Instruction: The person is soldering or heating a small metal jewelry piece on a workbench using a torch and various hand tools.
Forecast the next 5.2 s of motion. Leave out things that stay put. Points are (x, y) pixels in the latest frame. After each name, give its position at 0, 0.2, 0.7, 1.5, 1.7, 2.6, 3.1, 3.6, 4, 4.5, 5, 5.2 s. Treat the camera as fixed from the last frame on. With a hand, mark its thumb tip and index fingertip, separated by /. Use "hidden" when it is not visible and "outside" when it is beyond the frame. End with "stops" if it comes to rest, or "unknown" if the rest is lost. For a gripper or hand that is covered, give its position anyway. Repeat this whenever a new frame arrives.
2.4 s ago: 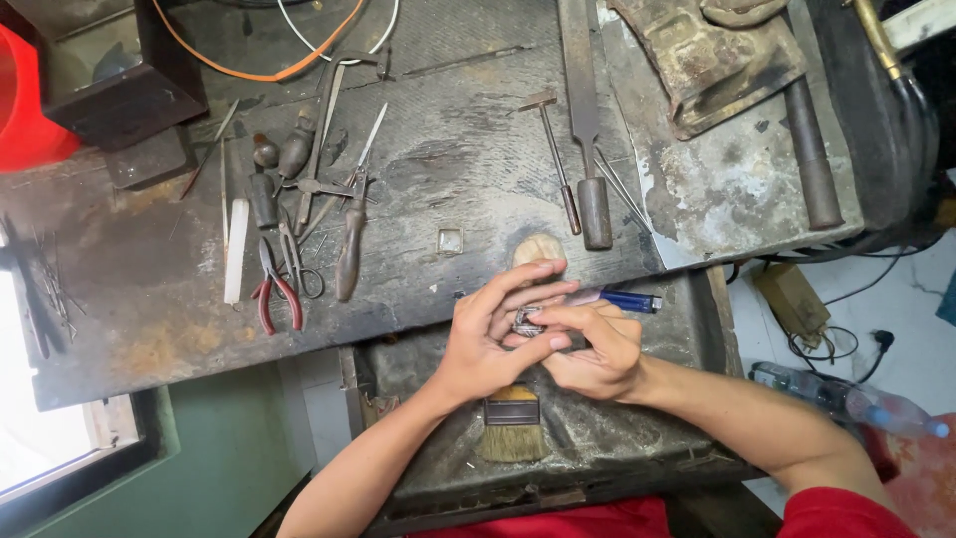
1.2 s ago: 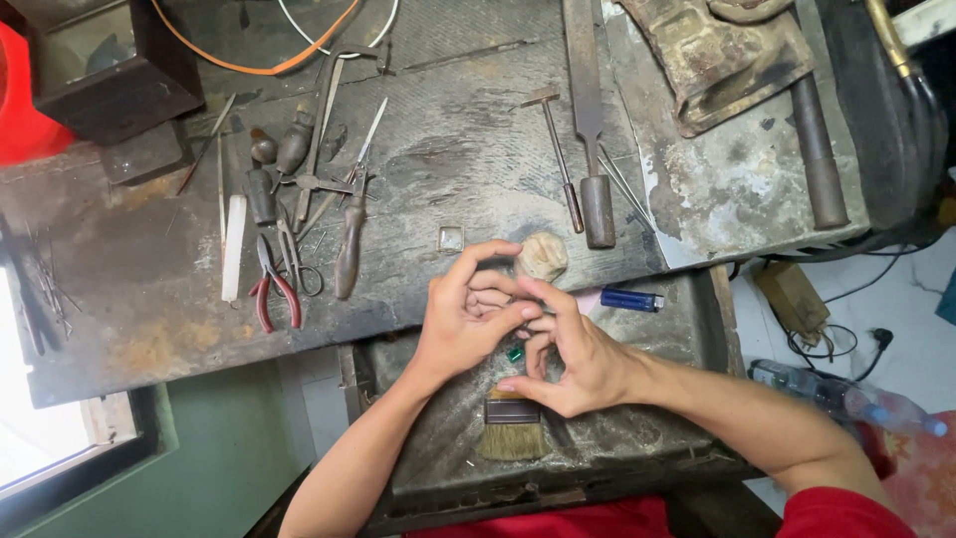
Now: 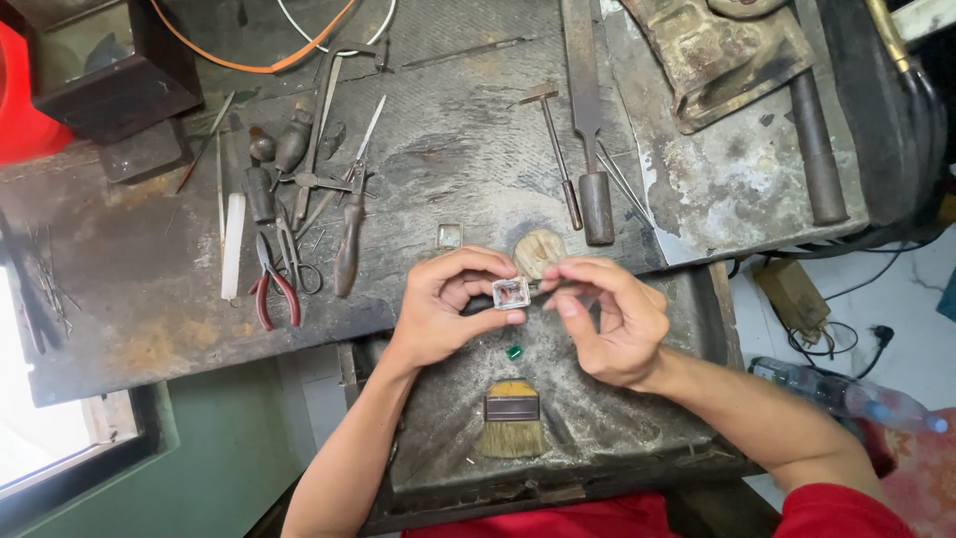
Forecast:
silver ring with square setting: (511, 293) (534, 307) (547, 300) (571, 369) (507, 355) (535, 311) (552, 275) (548, 278) (545, 277) (534, 286) (471, 266) (416, 260)
left hand: (525, 320)/(513, 268) (540, 328)/(530, 287) (541, 319)/(525, 271) (569, 399)/(574, 303) (476, 304)/(472, 213) (551, 330)/(525, 294) (474, 277)/(481, 308) (506, 294)/(500, 309) (525, 303)/(516, 295) (532, 304)/(521, 293) (471, 276)/(475, 288) (411, 265)/(418, 280)
right hand: (558, 300)/(557, 274) (557, 312)/(539, 272) (563, 274)/(517, 270) (587, 289)/(573, 207) (517, 395)/(501, 307) (548, 321)/(561, 293) (536, 286)/(560, 249) (533, 283)/(563, 260) (537, 285)/(565, 255) (525, 299)/(552, 266) (515, 295)/(532, 278) (502, 300)/(501, 290)

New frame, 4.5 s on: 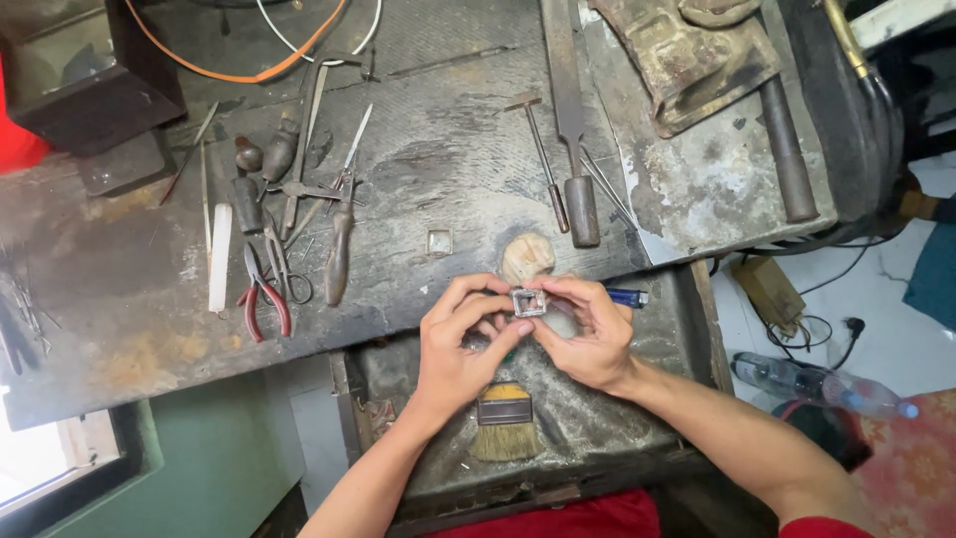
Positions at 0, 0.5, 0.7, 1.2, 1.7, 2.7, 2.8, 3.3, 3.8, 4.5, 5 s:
silver ring with square setting: (529, 302) (466, 284) (411, 280) (393, 267) (395, 279) (412, 283) (417, 285) (461, 285) (491, 311) (468, 371) (518, 376)
small square metal piece: (439, 241) (439, 241) (439, 241) (438, 175) (436, 103) outside stops
left hand: (528, 320)/(516, 310) (466, 295)/(470, 306) (405, 285)/(412, 300) (376, 281)/(379, 258) (415, 275)/(408, 268) (430, 279)/(422, 270) (435, 280)/(427, 270) (468, 297)/(459, 270) (499, 330)/(471, 322) (451, 375)/(485, 381) (530, 394)/(557, 397)
right hand: (520, 315)/(546, 282) (511, 312)/(527, 295) (497, 317)/(497, 308) (436, 267)/(423, 231) (450, 112)/(429, 79) unknown

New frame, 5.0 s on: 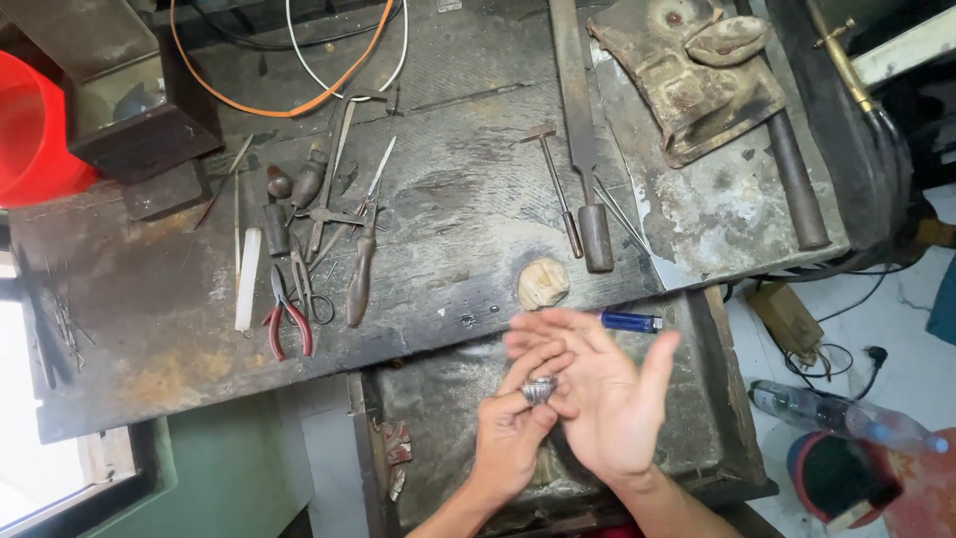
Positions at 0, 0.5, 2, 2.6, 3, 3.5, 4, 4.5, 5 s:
silver ring with square setting: (538, 390) (451, 321) (522, 353) (522, 346) (512, 341) (537, 381) (528, 388) (506, 367) (542, 380)
left hand: (549, 408)/(576, 412) (445, 341)/(478, 364) (534, 375)/(523, 368) (534, 361)/(522, 335) (529, 360)/(508, 318) (551, 401)/(545, 343) (541, 406)/(544, 358) (520, 385)/(522, 353) (499, 358)/(499, 361)
right hand: (675, 345)/(543, 329) (502, 494)/(491, 428) (558, 350)/(561, 344) (544, 379)/(559, 344) (530, 399)/(544, 358) (521, 444)/(519, 355) (521, 462)/(510, 356) (528, 464)/(518, 353) (534, 392)/(535, 369)

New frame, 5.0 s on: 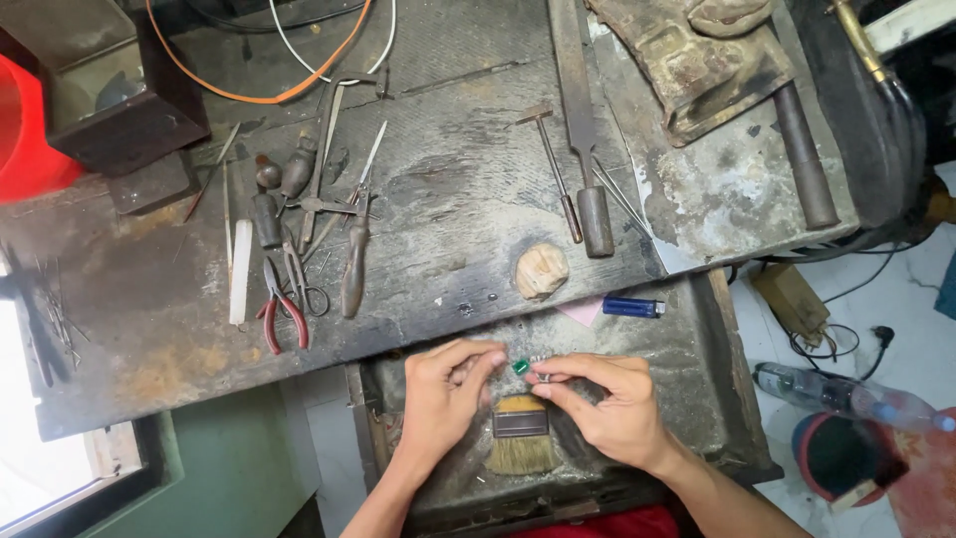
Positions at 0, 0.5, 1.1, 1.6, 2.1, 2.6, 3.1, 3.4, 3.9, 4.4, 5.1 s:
silver ring with square setting: (542, 375) (558, 309) (575, 307) (544, 341) (527, 358) (522, 363) (514, 369) (525, 357) (506, 359) (512, 376) (509, 367)
left hand: (498, 353)/(498, 355) (528, 372)/(540, 342) (604, 463)/(598, 457) (571, 406)/(576, 394) (520, 363)/(532, 348) (533, 387)/(522, 338) (540, 399)/(528, 338) (533, 375)/(530, 347) (504, 345)/(512, 337) (536, 385)/(532, 369) (531, 388)/(522, 352)
right hand: (534, 387)/(534, 364) (549, 366)/(545, 328) (615, 345)/(566, 332) (564, 375)/(533, 361) (524, 383)/(529, 333) (532, 375)/(533, 339) (533, 371)/(538, 346) (529, 372)/(545, 345) (538, 346)/(553, 310) (483, 310)/(475, 288) (599, 214)/(601, 198)

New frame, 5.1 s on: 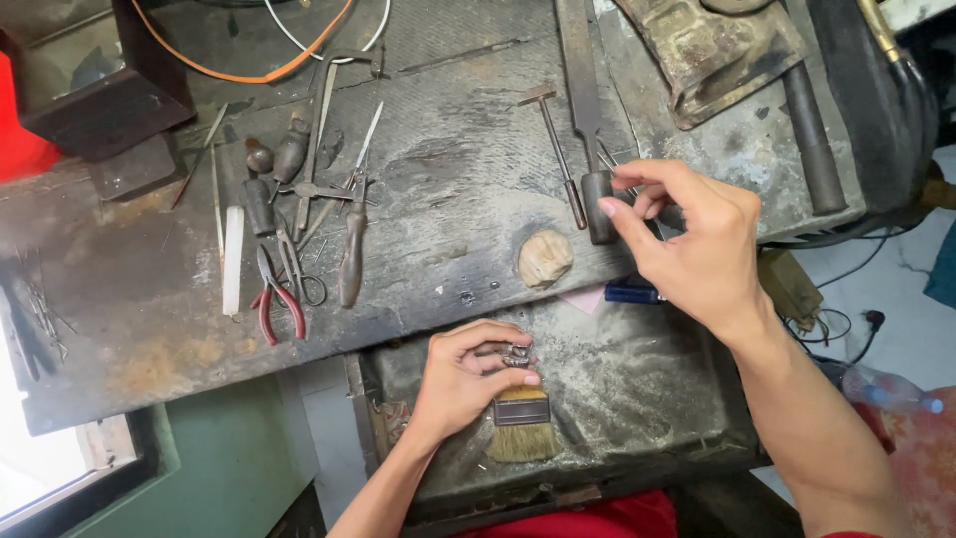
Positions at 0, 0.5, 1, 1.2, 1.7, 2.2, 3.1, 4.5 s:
silver ring with square setting: (515, 356) (534, 360) (541, 376) (551, 384) (554, 389) (555, 361) (557, 294) (561, 232)
slim hand file: (317, 140) (317, 140) (317, 140) (318, 141) (320, 167) (415, 197) (624, 264) (593, 270)
jeweler's saw with wooden handle: (330, 191) (330, 191) (330, 191) (330, 191) (309, 180) (348, 206) stops
left hand: (538, 377)/(528, 341) (541, 376)/(546, 364) (544, 406)/(545, 365) (550, 405)/(557, 373) (554, 409)/(563, 378) (550, 406)/(538, 372) (570, 320)/(567, 282) (557, 244)/(560, 213)
right hand: (611, 198)/(614, 181) (539, 218)/(532, 203) (317, 232)/(311, 226) (295, 235)/(302, 238) (287, 261)/(296, 258) (276, 386)/(279, 385) (673, 397)/(684, 376) (606, 328)/(612, 295)

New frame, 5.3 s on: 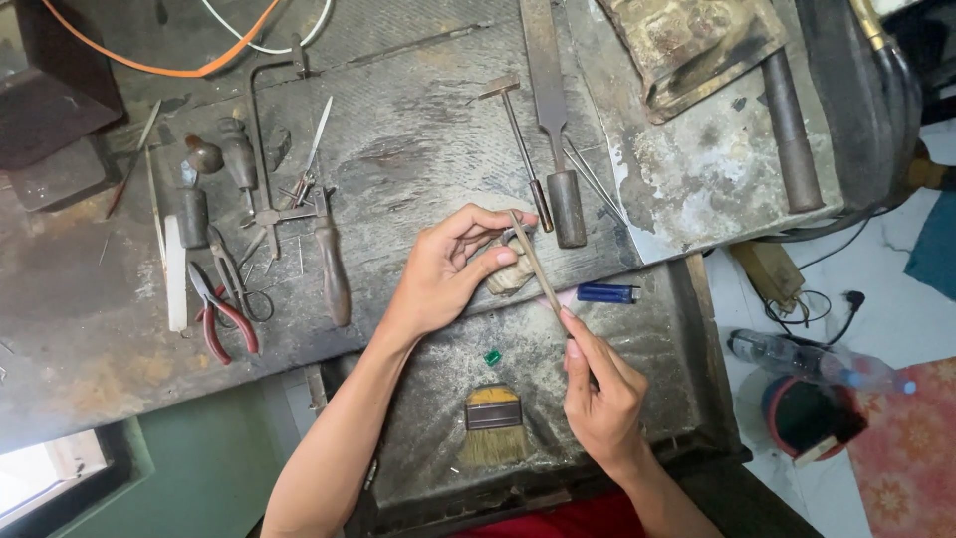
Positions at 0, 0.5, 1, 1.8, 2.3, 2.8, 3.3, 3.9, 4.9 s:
slim hand file: (550, 293) (544, 290) (543, 285) (525, 236) (526, 235) (545, 223) (563, 279) (546, 274) (538, 281)
right hand: (570, 348)/(569, 317) (564, 344)/(563, 311) (563, 338)/(563, 307) (553, 303)/(543, 270) (552, 300)/(546, 268) (565, 301)/(569, 268) (572, 344)/(573, 322) (561, 331)/(563, 298) (555, 328)/(546, 299)

